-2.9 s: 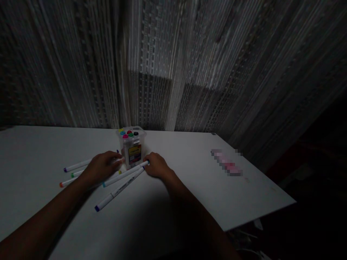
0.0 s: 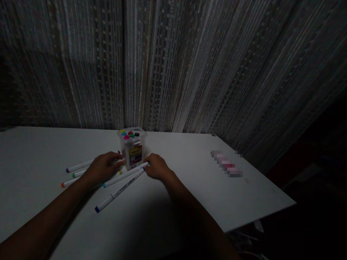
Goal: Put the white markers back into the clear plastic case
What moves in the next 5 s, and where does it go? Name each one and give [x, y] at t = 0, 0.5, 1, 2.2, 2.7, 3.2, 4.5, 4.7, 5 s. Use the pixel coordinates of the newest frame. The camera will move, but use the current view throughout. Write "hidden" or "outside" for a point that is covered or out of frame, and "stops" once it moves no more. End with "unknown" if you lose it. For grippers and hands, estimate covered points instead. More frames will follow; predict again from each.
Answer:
white marker with orange ends: [93, 173] [94, 173] [94, 173] [100, 170] [101, 170] [100, 171] [100, 170] [99, 171] [97, 173]

